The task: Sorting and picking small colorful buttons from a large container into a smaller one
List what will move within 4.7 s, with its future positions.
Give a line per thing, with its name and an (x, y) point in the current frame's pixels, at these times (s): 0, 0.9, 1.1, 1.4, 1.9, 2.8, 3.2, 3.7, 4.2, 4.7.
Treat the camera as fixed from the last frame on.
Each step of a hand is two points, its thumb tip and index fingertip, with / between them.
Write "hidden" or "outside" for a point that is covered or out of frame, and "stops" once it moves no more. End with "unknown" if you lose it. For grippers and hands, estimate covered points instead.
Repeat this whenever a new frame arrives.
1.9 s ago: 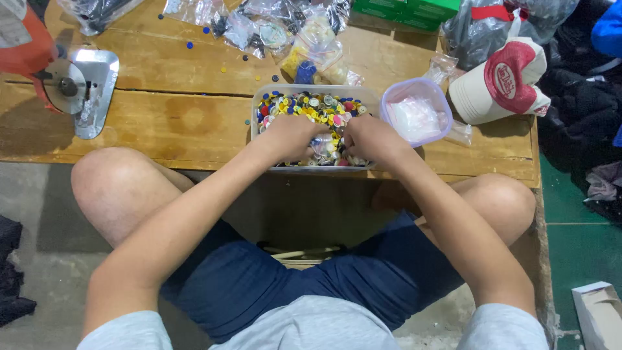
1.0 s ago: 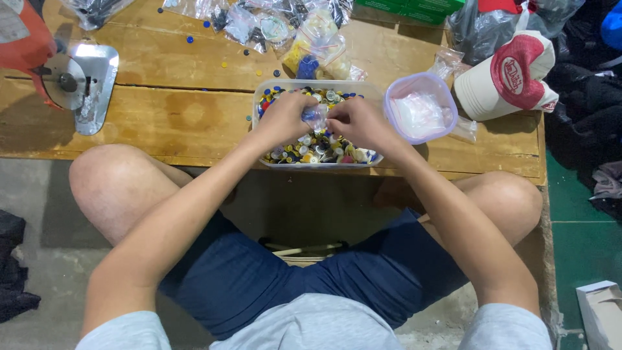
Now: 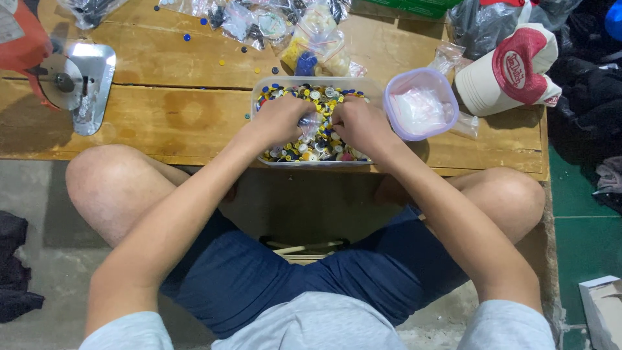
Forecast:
small clear bag of blue buttons: (309, 123) (310, 121) (310, 109) (305, 98) (298, 86) (299, 86) (300, 86) (299, 83) (310, 104) (297, 99)
blue button: hidden hidden (325, 115) (324, 99) (324, 86) (329, 84) (329, 82) (329, 81) hidden hidden
left hand: (301, 126)/(314, 115) (304, 127)/(315, 116) (310, 117)/(315, 104) (316, 105)/(317, 98) (321, 96)/(319, 87) (330, 89)/(324, 78) (327, 90)/(322, 83) (327, 85)/(322, 82) (328, 112)/(322, 106) (297, 103)/(293, 100)
right hand: (338, 128)/(337, 124) (326, 129)/(322, 123) (326, 116)/(320, 110) (325, 105)/(322, 91) (323, 92)/(317, 78) (330, 90)/(323, 71) (329, 87)/(326, 66) (330, 86)/(329, 76) (320, 101)/(313, 93) (345, 122)/(346, 109)

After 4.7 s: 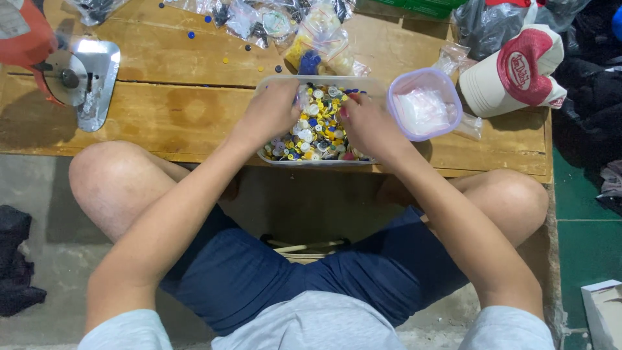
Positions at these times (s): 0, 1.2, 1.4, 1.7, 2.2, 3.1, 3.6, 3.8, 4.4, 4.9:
small clear bag of blue buttons: (299, 98) (305, 98) (303, 104) (311, 129) (304, 133) (299, 99) (303, 102) (307, 99) stops
left hand: (299, 103)/(295, 99) (313, 100)/(312, 98) (305, 109)/(311, 101) (305, 134)/(319, 121) (293, 138)/(310, 126) (297, 107)/(306, 92) (298, 105)/(312, 98) (319, 109)/(321, 101) (323, 110)/(325, 98) (334, 118)/(327, 94)
right hand: (348, 122)/(348, 109) (338, 109)/(327, 102) (345, 115)/(338, 109) (344, 138)/(341, 133) (341, 127)/(342, 126) (340, 115)/(341, 113) (337, 113)/(333, 107) (333, 106)/(327, 95) (324, 110)/(321, 99) (330, 97)/(329, 91)

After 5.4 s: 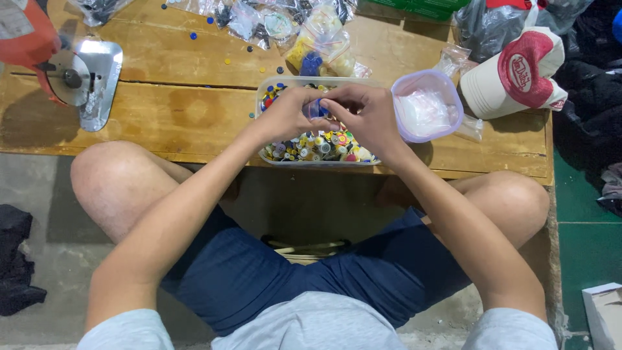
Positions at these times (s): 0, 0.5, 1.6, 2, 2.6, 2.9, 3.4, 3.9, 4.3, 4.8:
small clear bag of blue buttons: (315, 109) (308, 128) (315, 114) (316, 114) (316, 104) (306, 96) (308, 95) (310, 94) (313, 100) (311, 95)
left hand: (337, 131)/(335, 118) (338, 105)/(335, 119) (329, 87)/(330, 109) (327, 86)/(336, 86) (325, 85)/(332, 85) (312, 75)/(314, 78) (317, 95)/(319, 98) (316, 93)/(318, 99) (328, 96)/(334, 89) (327, 99)/(329, 84)
right hand: (324, 102)/(321, 92) (326, 113)/(321, 105) (331, 109)/(328, 102) (334, 108)/(337, 97) (337, 90)/(345, 61) (354, 107)/(351, 101) (352, 112)/(349, 102) (342, 113)/(342, 103) (341, 103)/(339, 92) (346, 94)/(342, 86)

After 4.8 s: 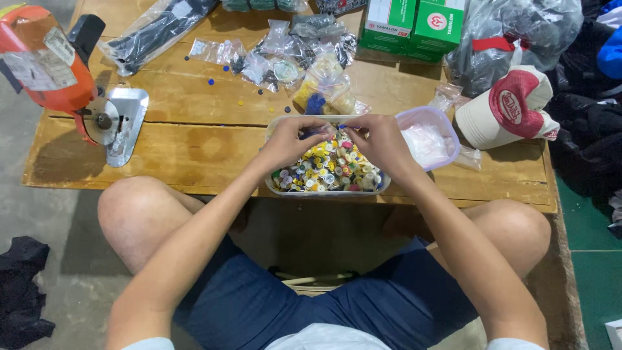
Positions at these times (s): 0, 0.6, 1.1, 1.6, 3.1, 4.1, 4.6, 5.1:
small clear bag of blue buttons: (315, 132) (312, 126) (301, 126) (308, 139) (314, 151) (306, 153) (306, 151) (321, 144)
left hand: (329, 136)/(331, 123) (311, 115)/(320, 113) (321, 140)/(303, 122) (316, 147)/(315, 139) (327, 143)/(320, 137) (322, 148)/(307, 143) (320, 138)/(312, 132) (332, 139)/(323, 125)
right hand: (347, 131)/(343, 124) (355, 136)/(351, 135) (362, 154)/(357, 159) (337, 151)/(332, 142) (347, 164)/(348, 156) (351, 159)/(355, 150) stops

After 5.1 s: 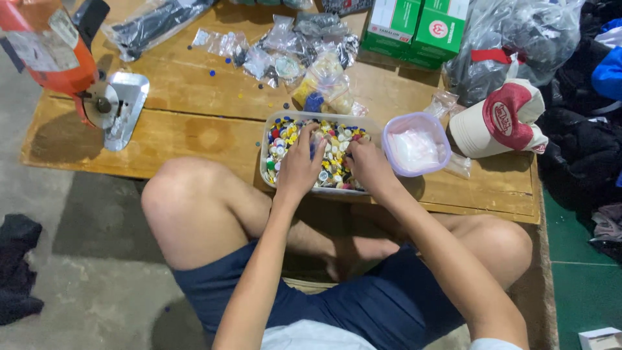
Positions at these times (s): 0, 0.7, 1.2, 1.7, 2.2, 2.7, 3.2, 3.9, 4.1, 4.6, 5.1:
small clear bag of blue buttons: (315, 145) (312, 145) (313, 148) (321, 152) (324, 154) (317, 150) (306, 146) (312, 144) (314, 146) (310, 147) (310, 139)
left hand: (325, 141)/(318, 126) (321, 139)/(311, 123) (319, 137)/(327, 140) (336, 158)/(328, 133) (336, 170)/(336, 136) (333, 155)/(325, 133) (319, 137)/(315, 132) (324, 154)/(322, 128) (324, 159)/(324, 131) (326, 154)/(325, 129) (329, 150)/(318, 140)
right hand: (349, 160)/(350, 154) (348, 161)/(350, 154) (343, 153)/(343, 151) (341, 151)/(343, 149) (340, 148)/(343, 145) (341, 133)/(339, 133) (348, 156)/(350, 156) (341, 145)/(339, 136) (335, 144)/(333, 137) (321, 147)/(324, 139) (340, 125)/(339, 123)

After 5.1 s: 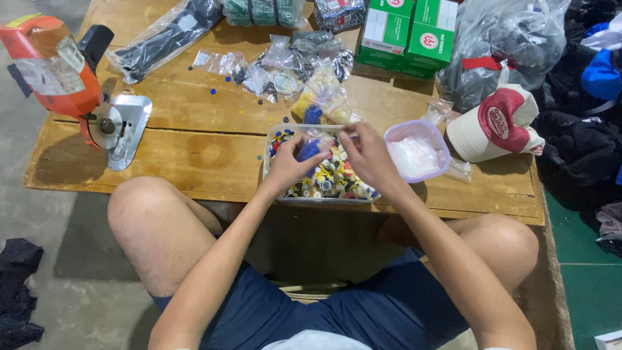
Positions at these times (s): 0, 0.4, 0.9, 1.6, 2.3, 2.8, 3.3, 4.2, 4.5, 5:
small clear bag of blue buttons: (312, 148) (295, 140) (299, 142) (303, 144) (313, 152) (310, 147) (298, 144) (308, 149) (312, 152) (317, 156)
blue button: hidden hidden hidden hidden hidden hidden hidden (338, 150) (335, 147) (329, 141)
left hand: (331, 159)/(319, 149) (311, 140)/(305, 134) (313, 138)/(313, 141) (313, 139)/(316, 139) (315, 141)/(329, 137) (306, 135)/(319, 139) (310, 142)/(310, 136) (319, 145)/(320, 138) (325, 151)/(328, 139) (331, 160)/(332, 147)
right hand: (340, 133)/(340, 131) (333, 166)/(340, 158) (353, 154)/(343, 150) (350, 170)/(351, 171) (334, 152)/(331, 144) (341, 136)/(336, 131) (346, 172)/(347, 172) (338, 151)/(334, 145) (336, 147)/(334, 141) (331, 144)/(333, 137)

